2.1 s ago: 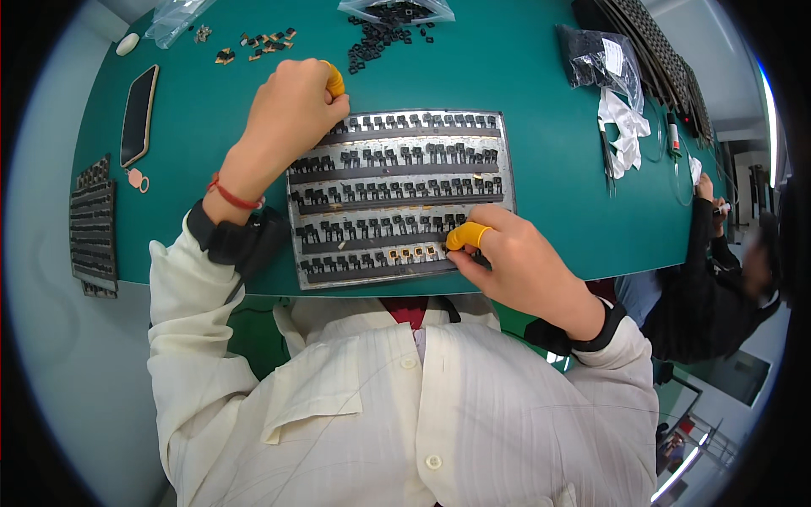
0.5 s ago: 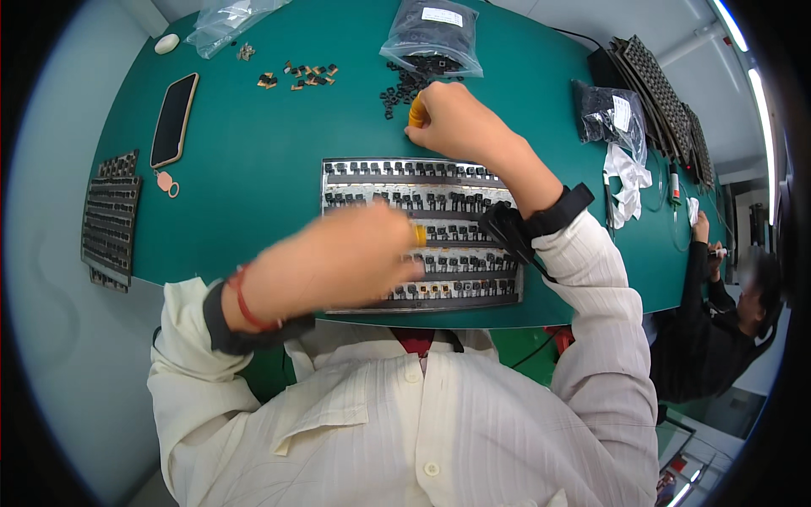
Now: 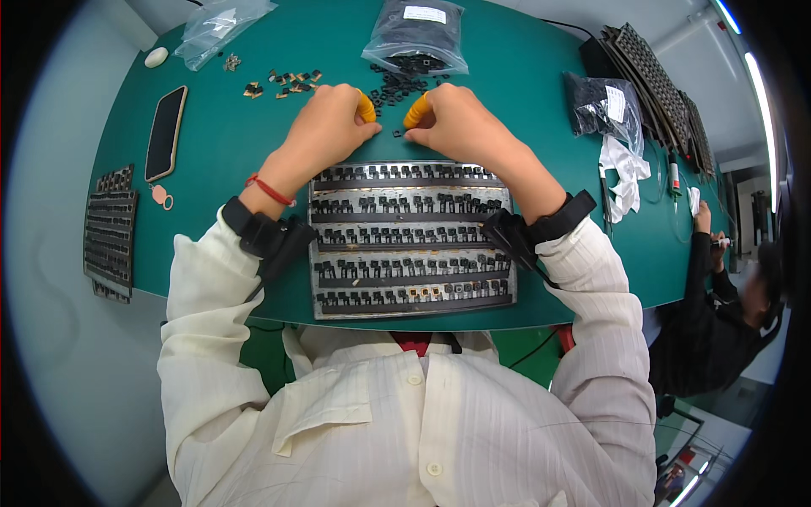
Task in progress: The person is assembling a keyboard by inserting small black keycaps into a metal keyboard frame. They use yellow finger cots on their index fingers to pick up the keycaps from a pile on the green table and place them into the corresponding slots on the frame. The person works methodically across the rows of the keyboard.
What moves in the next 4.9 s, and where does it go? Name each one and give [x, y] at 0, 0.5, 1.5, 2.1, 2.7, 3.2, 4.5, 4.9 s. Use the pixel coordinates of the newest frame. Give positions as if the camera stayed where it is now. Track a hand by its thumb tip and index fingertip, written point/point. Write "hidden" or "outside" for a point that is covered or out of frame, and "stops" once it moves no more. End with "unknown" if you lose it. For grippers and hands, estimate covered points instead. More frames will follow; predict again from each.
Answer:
left hand: [375, 128]/[364, 117] [360, 129]/[354, 117] [414, 299]/[402, 294] [410, 337]/[400, 334] [357, 251]/[352, 225] [281, 250]/[289, 227] [240, 254]/[291, 249] [284, 260]/[318, 249]
right hand: [410, 135]/[417, 125] [402, 135]/[404, 125] [435, 319]/[456, 323] [387, 116]/[399, 103] [382, 120]/[390, 110] [436, 305]/[445, 291] [511, 291]/[530, 250] [516, 304]/[536, 250]

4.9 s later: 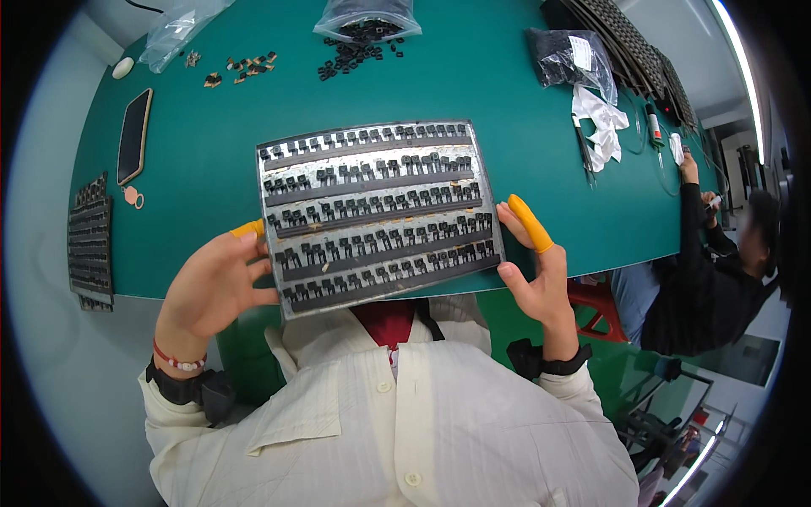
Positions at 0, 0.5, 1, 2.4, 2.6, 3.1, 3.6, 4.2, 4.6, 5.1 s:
metal tray with rows of black parts: [380, 209] [377, 227] [376, 217] [373, 222] [373, 220] [401, 230] [411, 224] [403, 229] [392, 228] [375, 229]
left hand: [245, 236]/[281, 225] [233, 264]/[291, 215] [216, 227]/[277, 181] [201, 223]/[269, 179] [205, 226]/[276, 172] [227, 234]/[292, 180] [240, 231]/[301, 185] [233, 241]/[293, 175] [224, 234]/[286, 179] [206, 228]/[272, 172]
right hand: [499, 262]/[513, 203] [557, 222]/[534, 194] [583, 129]/[576, 111] [493, 145]/[489, 116] [488, 146]/[481, 138] [488, 151]/[472, 149] [493, 145]/[474, 135] [489, 152]/[471, 142] [490, 149]/[472, 141] [483, 148]/[464, 141]

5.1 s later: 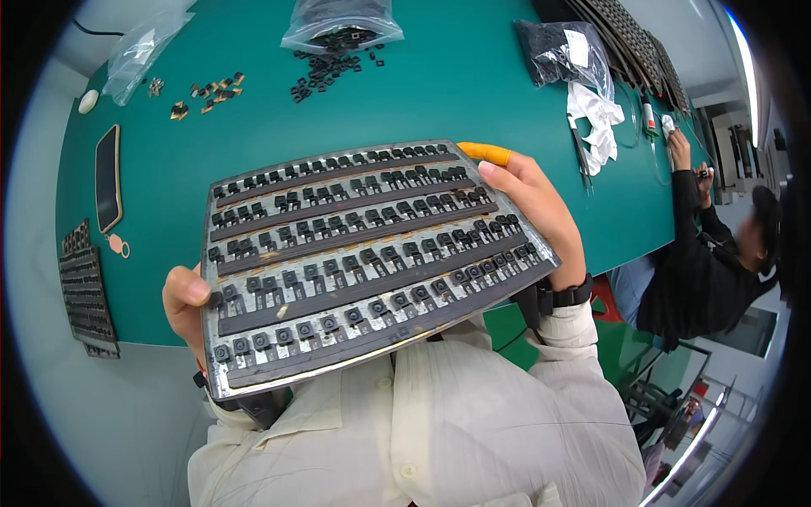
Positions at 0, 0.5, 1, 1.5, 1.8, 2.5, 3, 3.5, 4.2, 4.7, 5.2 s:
metal tray with rows of black parts: [370, 251] [373, 250] [361, 244] [362, 243] [374, 248] [382, 251] [361, 252] [367, 248] [369, 248] [368, 257] [346, 259]
left hand: [199, 288]/[257, 221] [187, 290]/[260, 221] [166, 268]/[210, 212] [157, 269]/[228, 204] [169, 280]/[235, 204] [163, 286]/[242, 213] [159, 273]/[226, 210] [165, 282]/[238, 204] [185, 277]/[238, 215] [204, 285]/[262, 223] [232, 283]/[295, 226]
right hand: [478, 165]/[457, 153] [471, 166]/[452, 152] [467, 169]/[447, 159] [469, 169]/[456, 193] [479, 174]/[468, 193] [488, 233]/[462, 205] [492, 211]/[472, 179] [497, 212]/[481, 194] [490, 223]/[486, 185] [491, 279]/[504, 205] [429, 329]/[423, 214]

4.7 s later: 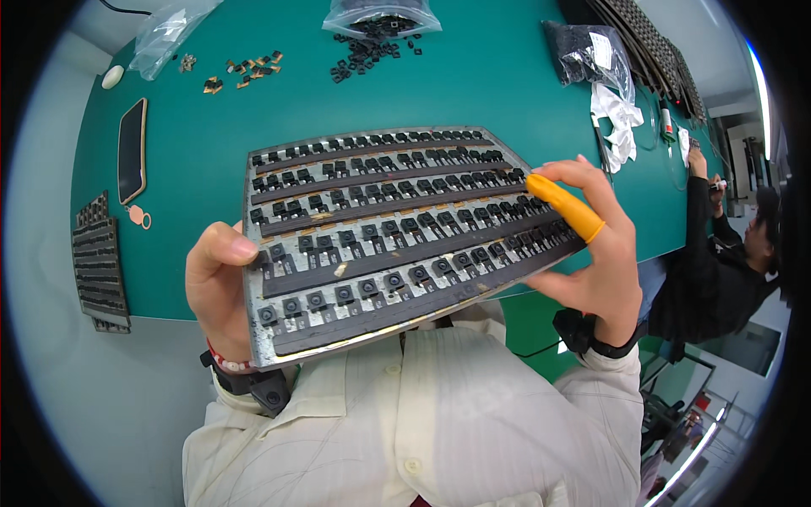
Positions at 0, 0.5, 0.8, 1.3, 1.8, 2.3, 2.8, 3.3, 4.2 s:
metal tray with rows of black parts: [408, 228] [390, 227] [386, 226] [388, 222] [395, 236] [397, 242] [394, 243] stops
left hand: [236, 250]/[301, 191] [268, 248]/[335, 195] [271, 246]/[342, 202] [250, 227]/[295, 190] [285, 235]/[292, 189] [302, 263]/[303, 214] [305, 248]/[302, 202] [310, 251]/[312, 201] [266, 217]/[271, 166]
right hand: [520, 260]/[537, 188] [464, 302]/[468, 186] [461, 286]/[440, 192] [462, 276]/[485, 195] [465, 291]/[495, 207] [462, 315]/[488, 229] [460, 310]/[494, 226] [470, 310]/[504, 223] [470, 299]/[514, 206]

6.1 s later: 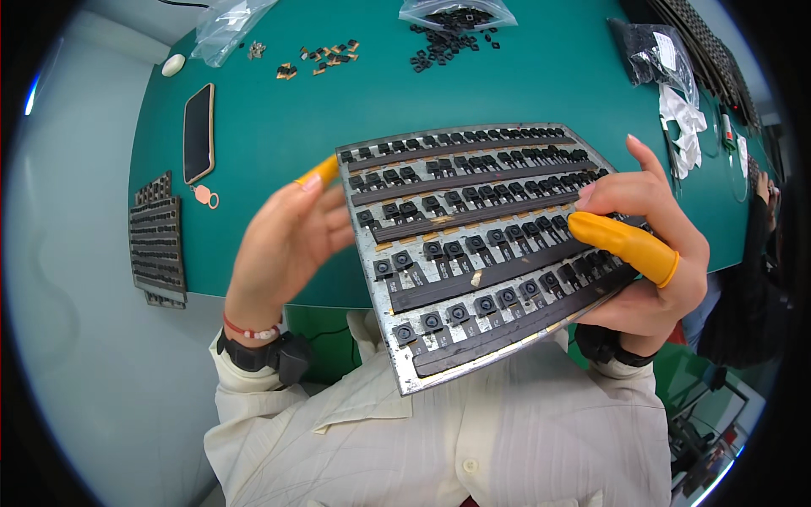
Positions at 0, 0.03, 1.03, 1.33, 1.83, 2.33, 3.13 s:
metal tray with rows of black parts: [484, 237] [483, 237] [468, 254] [466, 251] [474, 248] [488, 244] [476, 243]
small black module with flex tail: hidden hidden [420, 240] [417, 242] [425, 240] [304, 105] [277, 136]
left hand: [308, 181]/[348, 155] [317, 186]/[367, 164] [389, 253]/[436, 201] [395, 252]/[442, 202] [404, 261]/[447, 213] [415, 269]/[457, 220] [372, 235]/[432, 190]
right hand: [550, 299]/[585, 219] [549, 299]/[584, 220] [447, 231]/[442, 201] [445, 236]/[441, 215] [468, 233]/[465, 207] [322, 94]/[331, 78] [602, 179]/[590, 149]

